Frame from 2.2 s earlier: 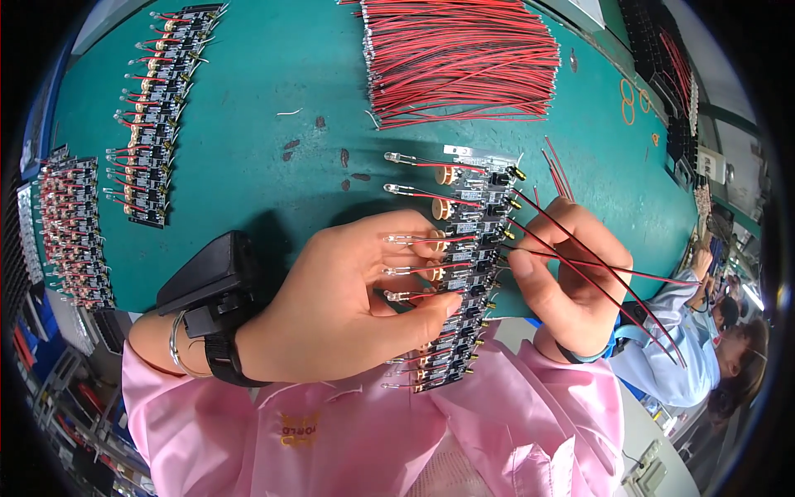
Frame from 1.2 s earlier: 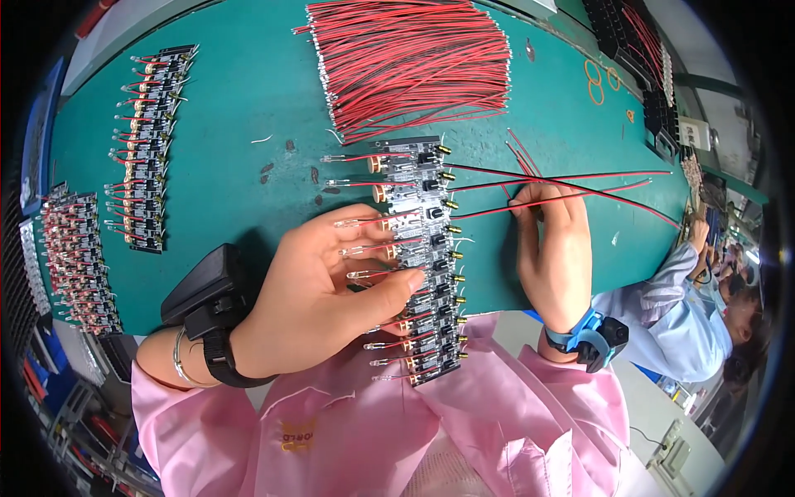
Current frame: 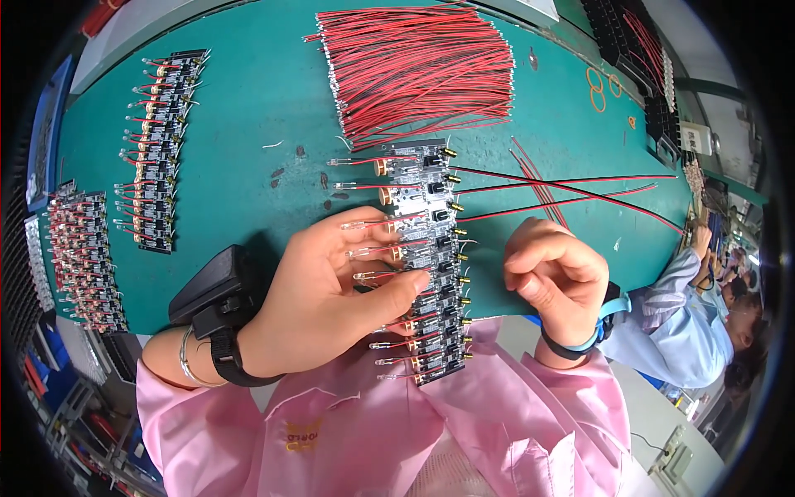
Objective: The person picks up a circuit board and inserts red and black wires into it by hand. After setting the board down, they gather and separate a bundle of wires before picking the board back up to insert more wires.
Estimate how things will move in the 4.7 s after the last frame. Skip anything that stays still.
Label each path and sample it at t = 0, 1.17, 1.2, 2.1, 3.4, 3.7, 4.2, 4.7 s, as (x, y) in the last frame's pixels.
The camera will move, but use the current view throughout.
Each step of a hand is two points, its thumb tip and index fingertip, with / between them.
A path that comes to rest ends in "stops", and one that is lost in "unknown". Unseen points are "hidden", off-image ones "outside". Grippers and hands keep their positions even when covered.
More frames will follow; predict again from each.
red and black wire: (512, 258) (569, 266) (569, 266) (565, 280) (563, 242) stops
red and black wire: hidden hidden hidden hidden (536, 189) (540, 192) (544, 197) (584, 266)
left hand: (423, 283)/(414, 245) (426, 285)/(415, 246) (425, 285)/(415, 245) (421, 286)/(415, 231) (417, 282)/(411, 226) (424, 284)/(414, 248) stops
right hand: (519, 278)/(512, 260) (483, 254)/(498, 254) (483, 252)/(498, 254) (481, 250)/(496, 254) (542, 211)/(554, 210) (548, 198)/(557, 199) (545, 209)/(561, 197) (580, 230)/(588, 208)

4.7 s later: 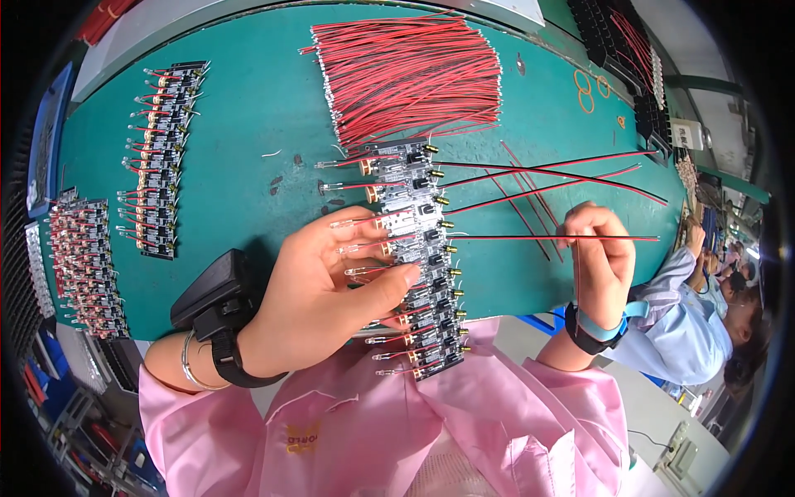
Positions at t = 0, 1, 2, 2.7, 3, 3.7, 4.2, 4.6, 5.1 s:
red and black wire: (544, 189) (545, 189) (549, 193) (549, 192) (549, 192) (548, 191) (534, 188) (537, 174) (538, 166)
red and black wire: (554, 237) (555, 237) (558, 242) (559, 235) (559, 234) (558, 232) (543, 226) (550, 218) (552, 211)
red and black wire: (576, 263) (559, 247) (564, 272) (564, 273) (564, 279) (562, 287) (493, 268) (558, 249) (559, 242)
red and black wire: (519, 216) (519, 216) (519, 216) (519, 216) (519, 216) (519, 216) (519, 216) (519, 216) (530, 196)
left hand: (416, 278)/(409, 244) (407, 280)/(397, 220) (412, 280)/(409, 230) (412, 281)/(408, 230) (412, 279)/(408, 231) (417, 280)/(412, 228) (416, 278)/(412, 231) (410, 272)/(396, 220) (407, 268)/(393, 208)
right hand: (571, 228)/(578, 207) (518, 242)/(524, 239) (467, 265)/(481, 257) (464, 267)/(479, 262) (464, 269)/(480, 266) (472, 270)/(478, 258) (464, 269)/(476, 254) (522, 202)/(535, 192) (544, 203)/(542, 200)

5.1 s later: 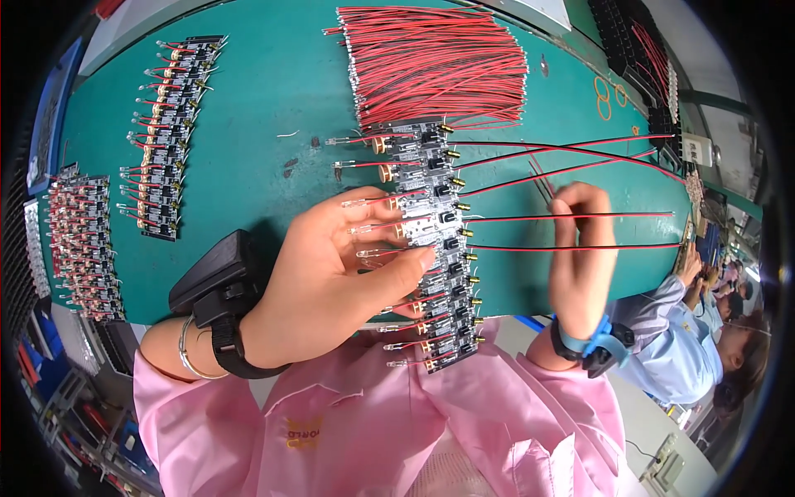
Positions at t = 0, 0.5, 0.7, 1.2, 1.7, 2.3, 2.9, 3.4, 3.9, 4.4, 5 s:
red and black wire: (562, 170) (561, 165) (563, 168) (562, 170) (562, 168) (563, 167) (561, 163) (558, 159) (556, 163) (556, 162) (544, 143)
red and black wire: (571, 216) (570, 211) (573, 213) (572, 218) (573, 215) (573, 214) (573, 209) (570, 205) (568, 209) (563, 204) (562, 183)
red and black wire: (576, 247) (574, 244) (577, 246) (576, 248) (577, 248) (579, 247) (579, 244) (578, 238) (573, 241) (569, 234) (569, 213)
red and black wire: (547, 199) (543, 255) (564, 239) (576, 240) (562, 251) (569, 280) (568, 285) (571, 298) (568, 301) (512, 274) (569, 244)
left hand: (424, 263)/(411, 200) (422, 259)/(409, 200) (425, 261)/(412, 200) (425, 264)/(411, 200) (433, 260)/(423, 221) (437, 260)/(427, 219) (424, 259)/(413, 193) (429, 255)/(424, 217) (434, 257)/(425, 219) (434, 255)/(425, 221) (425, 244)/(413, 205)
right hand: (559, 207)/(558, 203) (554, 269)/(536, 260) (547, 246)/(531, 231) (534, 258)/(532, 242) (490, 267)/(497, 248) (487, 270)/(501, 264) (487, 273)/(499, 266) (486, 268)/(499, 261) (483, 268)/(500, 267) (485, 265)/(499, 266) (557, 203)/(566, 201)

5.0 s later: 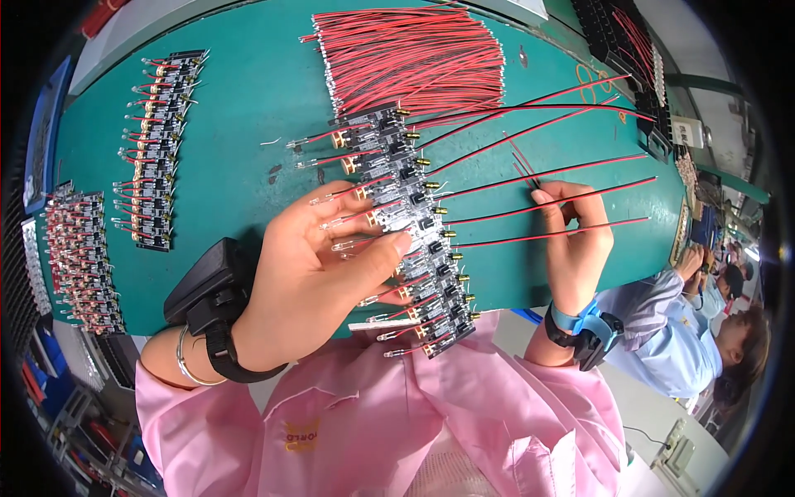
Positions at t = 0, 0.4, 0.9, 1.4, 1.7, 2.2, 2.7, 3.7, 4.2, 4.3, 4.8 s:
red and black wire: (532, 183) (535, 182) (539, 273) (576, 223) (572, 224) (570, 287) (567, 281) (566, 290) (567, 305) stops
right hand: (546, 196)/(554, 193) (547, 196)/(548, 188) (545, 250)/(529, 230) (542, 228)/(528, 217) (514, 227)/(515, 222) (487, 277)/(503, 271) (474, 275)/(490, 266) (482, 273)/(487, 265) stops

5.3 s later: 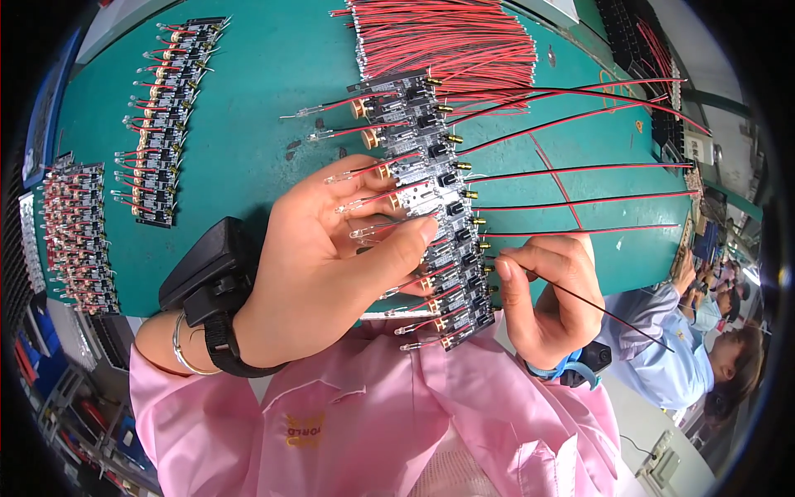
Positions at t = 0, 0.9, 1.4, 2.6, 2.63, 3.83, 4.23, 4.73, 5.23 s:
red and black wire: (558, 122) (564, 124) (560, 126) (565, 124) (565, 122) (539, 99) stops
red and black wire: (581, 168) (585, 172) (576, 174) (581, 175) (582, 174) (569, 144) stops
red and black wire: (586, 201) (590, 205) (581, 206) (586, 207) (587, 205) (579, 174) stops
red and black wire: (584, 231) (585, 233) (576, 233) (581, 234) (581, 234) (579, 210) stops
red and black wire: (585, 301) (590, 291) (589, 297) (578, 248) (577, 243) (589, 236) stops
red and black wire: hidden hidden hidden hidden hidden (572, 263) (599, 231) (599, 231) (587, 273)
left hand: (434, 230)/(421, 179) (430, 231)/(421, 176) (432, 231)/(421, 180) (426, 233)/(415, 164) (427, 232)/(416, 167) (416, 219)/(407, 165) stops
right hand: (499, 265)/(512, 252) (501, 264)/(511, 254) (494, 268)/(507, 256) (498, 262)/(514, 251) (502, 263)/(518, 249) (576, 226)/(577, 206) (553, 239)/(544, 224) (549, 232)/(550, 226) (508, 266)/(519, 257)

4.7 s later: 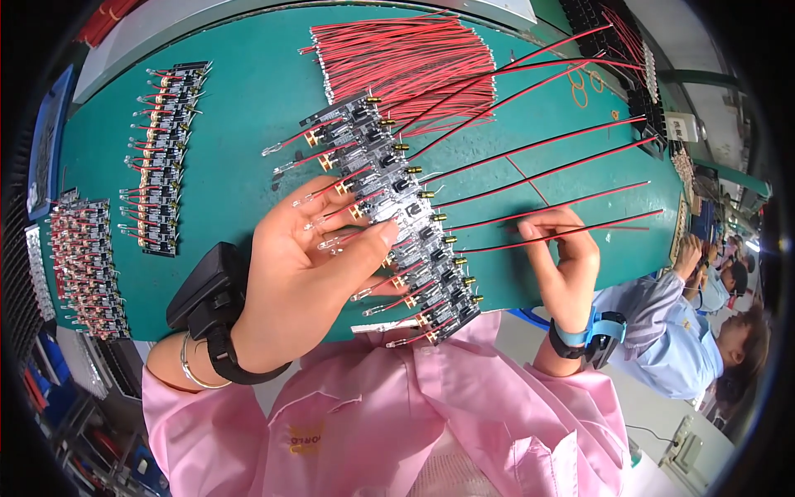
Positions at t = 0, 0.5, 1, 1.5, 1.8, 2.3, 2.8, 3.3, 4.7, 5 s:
red and black wire: (499, 103) (495, 105) (501, 105) (499, 106) (499, 106) (499, 108) (498, 109) (498, 99) (480, 85) (485, 84)
red and black wire: (532, 145) (530, 146) (535, 147) (534, 147) (533, 147) (531, 150) (530, 152) (532, 142) (523, 121) (523, 125)
red and black wire: (544, 171) (543, 174) (547, 177) (544, 176) (544, 177) (542, 178) (541, 180) (544, 168) (536, 152) (536, 152)
red and black wire: (548, 207) (547, 208) (549, 208) (547, 209) (546, 209) (543, 212) (540, 214) (546, 205) (542, 190) (541, 189)
red and black wire: (562, 232) (560, 235) (559, 235) (558, 236) (557, 237) (554, 238) (552, 240) (556, 231) (560, 215) (558, 215)
red and black wire: (580, 226) (564, 269) (566, 293) (560, 314) (560, 319) (554, 320) (557, 317) (571, 273) (570, 263) (566, 265)
red and black wire: (528, 180) (528, 180) (528, 180) (528, 180) (528, 180) (528, 180) (528, 180) (532, 184) (577, 265) (573, 264)
right hand: (530, 233)/(531, 228) (486, 271)/(494, 261) (487, 274)/(491, 266) (483, 279)/(488, 265) (483, 281)/(487, 266) (481, 280)/(488, 267) (478, 281)/(481, 271) (526, 190)/(536, 173) (487, 281)/(504, 262) (480, 280)/(500, 263)

